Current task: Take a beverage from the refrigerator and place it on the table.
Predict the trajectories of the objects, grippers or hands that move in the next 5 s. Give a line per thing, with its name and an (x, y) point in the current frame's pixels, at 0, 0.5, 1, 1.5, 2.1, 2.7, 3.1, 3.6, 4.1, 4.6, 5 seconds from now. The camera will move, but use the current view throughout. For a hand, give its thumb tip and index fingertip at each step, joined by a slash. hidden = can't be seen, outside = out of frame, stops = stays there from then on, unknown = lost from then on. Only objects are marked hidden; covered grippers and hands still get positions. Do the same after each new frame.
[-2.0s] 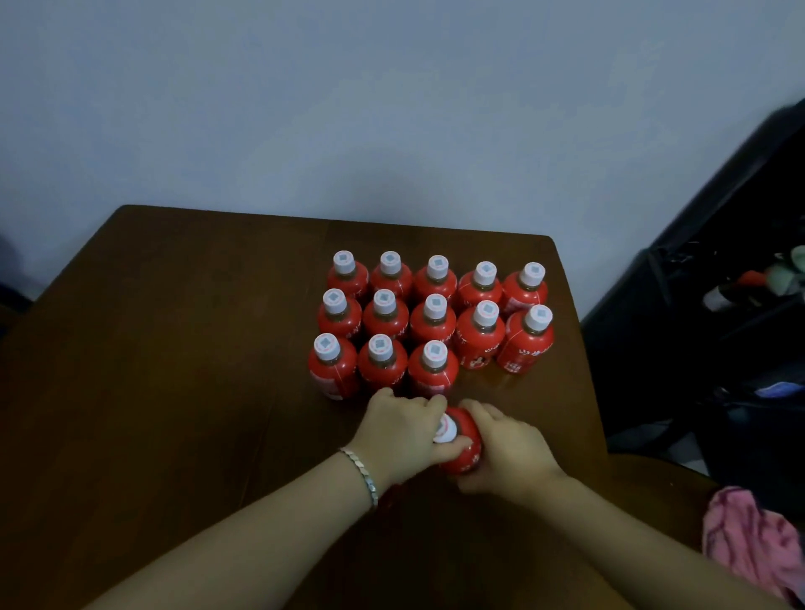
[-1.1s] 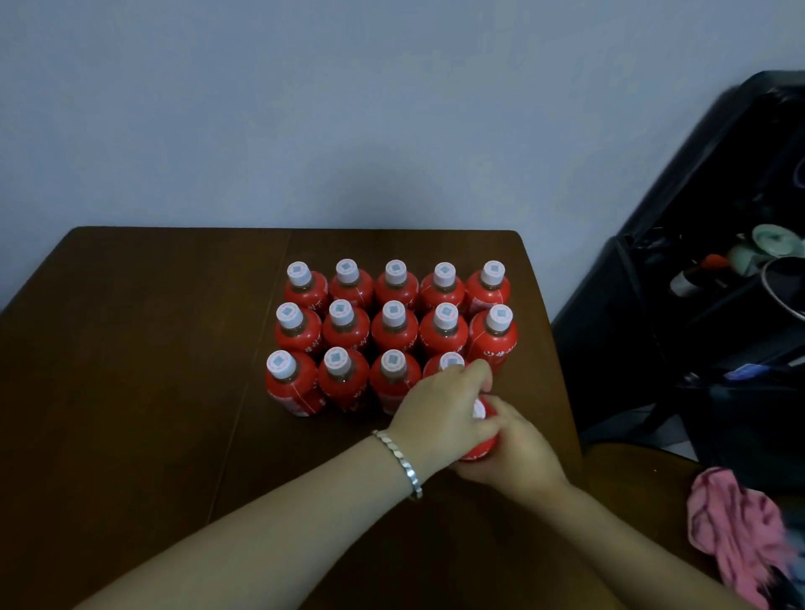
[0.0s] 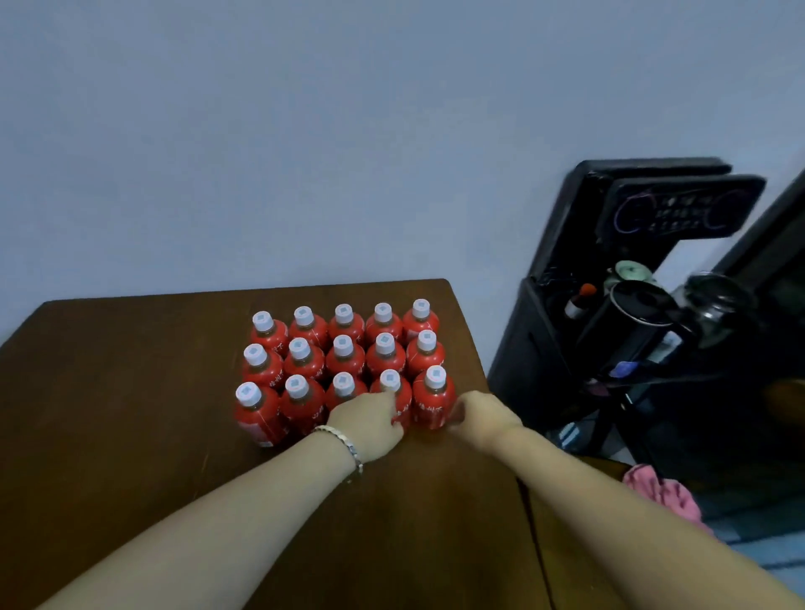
left hand: (400, 417)/(393, 413) outside unknown
right hand: (446, 420)/(447, 424) outside unknown

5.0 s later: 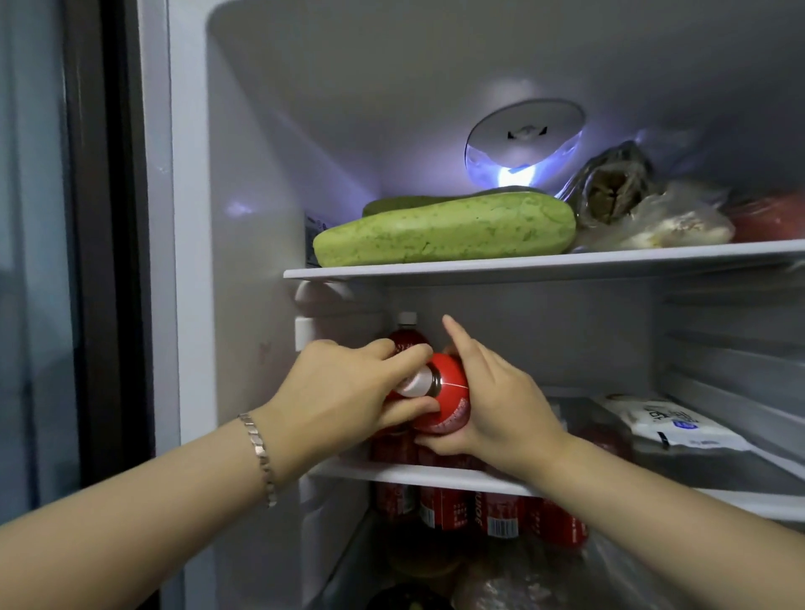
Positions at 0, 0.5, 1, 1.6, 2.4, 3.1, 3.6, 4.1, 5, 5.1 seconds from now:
red bottle with white cap: (405, 338) (405, 338) (409, 340) (484, 359) outside hidden hidden hidden hidden hidden
red bottle with white cap: (390, 428) hidden hidden (396, 457) hidden hidden hidden hidden hidden hidden
red bottle with white cap: (438, 391) (451, 401) (447, 399) (471, 407) hidden hidden hidden hidden hidden hidden
left hand: (436, 396)/(415, 358) (431, 397)/(397, 373) (429, 397)/(396, 375) (445, 405)/(394, 392) outside unknown
right hand: (418, 446)/(438, 317) (421, 349)/(419, 307) (399, 334)/(399, 304) (472, 347)/(480, 340) outside unknown

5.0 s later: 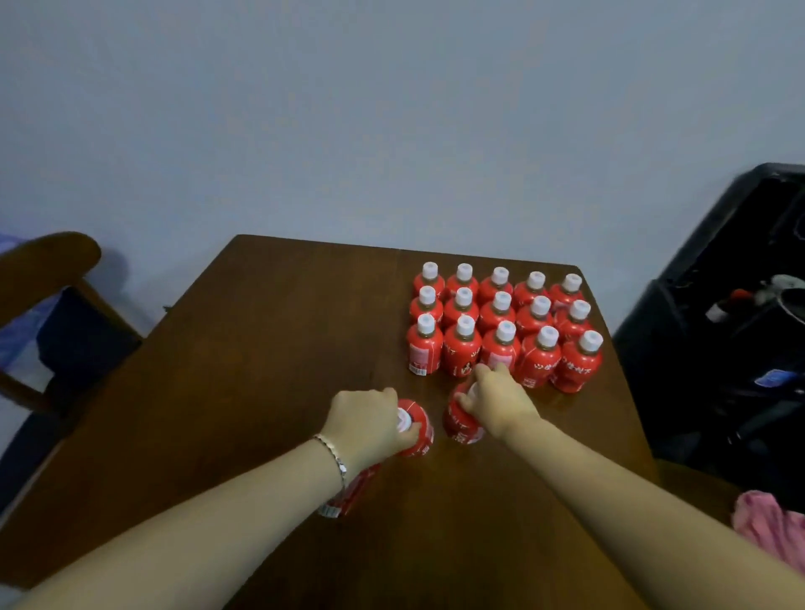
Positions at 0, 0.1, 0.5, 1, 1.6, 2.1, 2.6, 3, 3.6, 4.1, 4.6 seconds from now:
red bottle with white cap: (465, 415) (441, 394) (413, 368) (418, 359) (418, 359) (420, 364) (420, 359) (420, 359) hidden hidden hidden
red bottle with white cap: (348, 492) (335, 464) (381, 430) (427, 396) (470, 364) (459, 362) (459, 362) (459, 362) hidden hidden hidden
red bottle with white cap: (414, 429) (399, 401) (384, 363) (444, 374) (500, 352) (499, 351) (507, 356) (507, 356) hidden hidden hidden
left hand: (422, 417)/(389, 400) (412, 405)/(382, 389) (400, 401)/(380, 385) (456, 406)/(442, 383) (476, 375)/(476, 348) (443, 386)/(408, 354) (462, 394)/(453, 404) (585, 398)/(566, 396) unknown
right hand: (456, 392)/(470, 379) (433, 376)/(446, 365) (404, 362)/(420, 354) (438, 441)/(432, 381) (474, 390)/(505, 365) (470, 395)/(519, 380) (505, 417)/(504, 415) (609, 438)/(613, 438) unknown

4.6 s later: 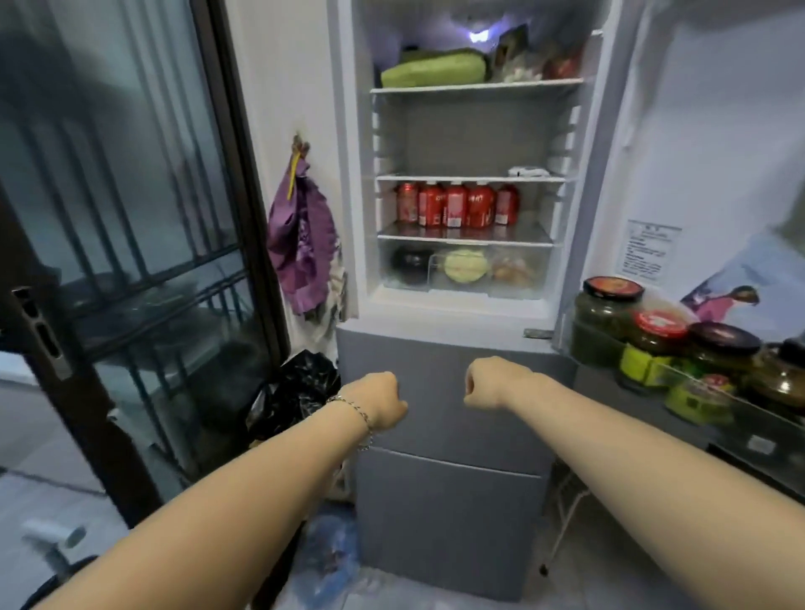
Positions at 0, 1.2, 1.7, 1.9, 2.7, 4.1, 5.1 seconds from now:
red bottle with white cap: (479, 206) (483, 198) (454, 194) (447, 200) (448, 194) (429, 206) (389, 222)
red bottle with white cap: (506, 205) (506, 205) (506, 205) (506, 205) (510, 200) (455, 195) (422, 216)
left hand: (400, 397)/(389, 405) (443, 214)/(446, 215) (468, 184)/(458, 185) (463, 184)/(450, 184) (460, 187)/(449, 189) (458, 185)/(451, 182) (431, 203)/(416, 210)
right hand: (467, 394)/(470, 392) (467, 208)/(494, 201) (435, 223)/(458, 200) (448, 229)/(451, 205) (496, 214)/(527, 212) (448, 226)/(456, 196) (443, 210)/(471, 204)

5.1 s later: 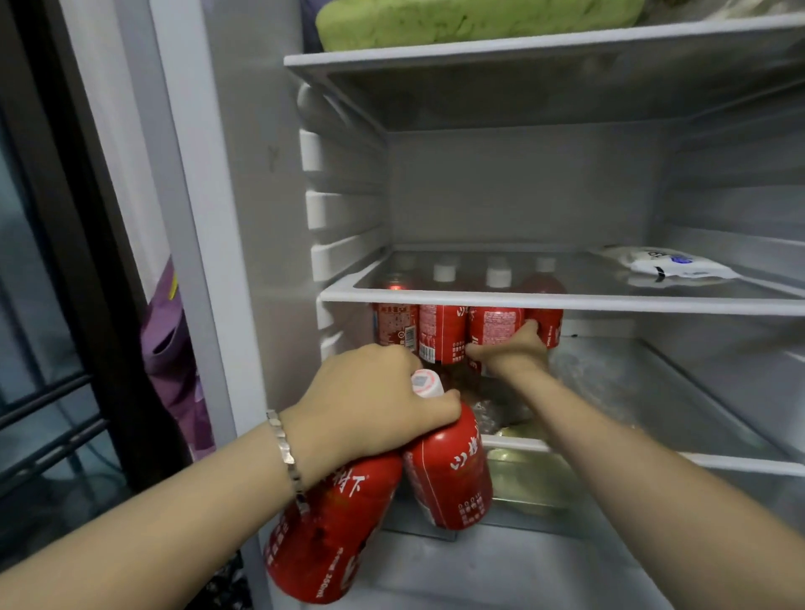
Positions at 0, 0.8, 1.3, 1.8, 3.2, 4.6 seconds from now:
red bottle with white cap: (331, 522) (380, 525) (350, 566) outside hidden hidden
red bottle with white cap: (445, 457) (498, 483) (462, 499) outside hidden hidden
red bottle with white cap: (497, 321) (551, 397) (544, 465) outside hidden hidden
left hand: (461, 393)/(414, 396) (519, 419)/(460, 416) (482, 440)/(422, 435) outside unknown
right hand: (462, 346)/(513, 328) (525, 339)/(541, 333) (476, 399)/(519, 393) outside unknown

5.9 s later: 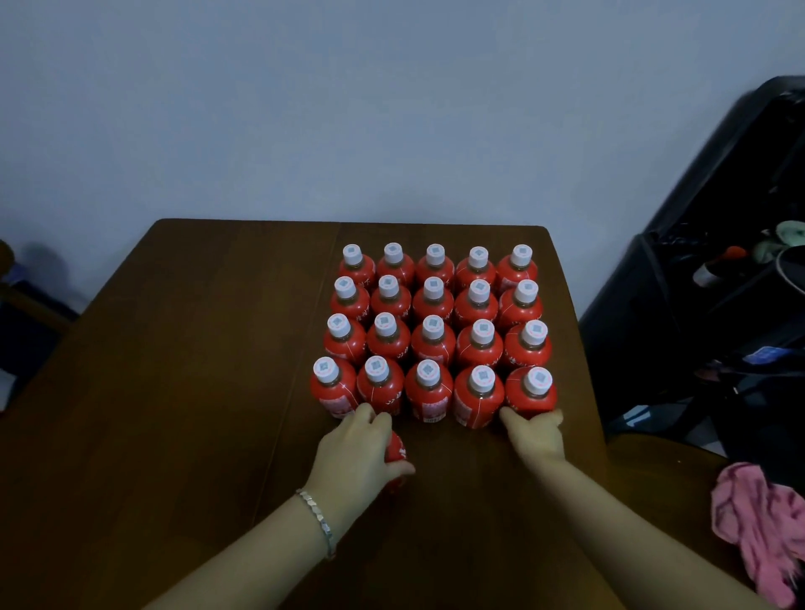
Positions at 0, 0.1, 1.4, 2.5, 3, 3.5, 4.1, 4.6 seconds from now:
red bottle with white cap: (391, 462) (370, 450) (324, 437) hidden hidden hidden hidden hidden
left hand: (421, 458)/(396, 425) (398, 455)/(375, 421) (353, 505)/(338, 481) unknown
right hand: (500, 408)/(548, 411) (482, 432)/(503, 439) (426, 491)/(431, 478) unknown

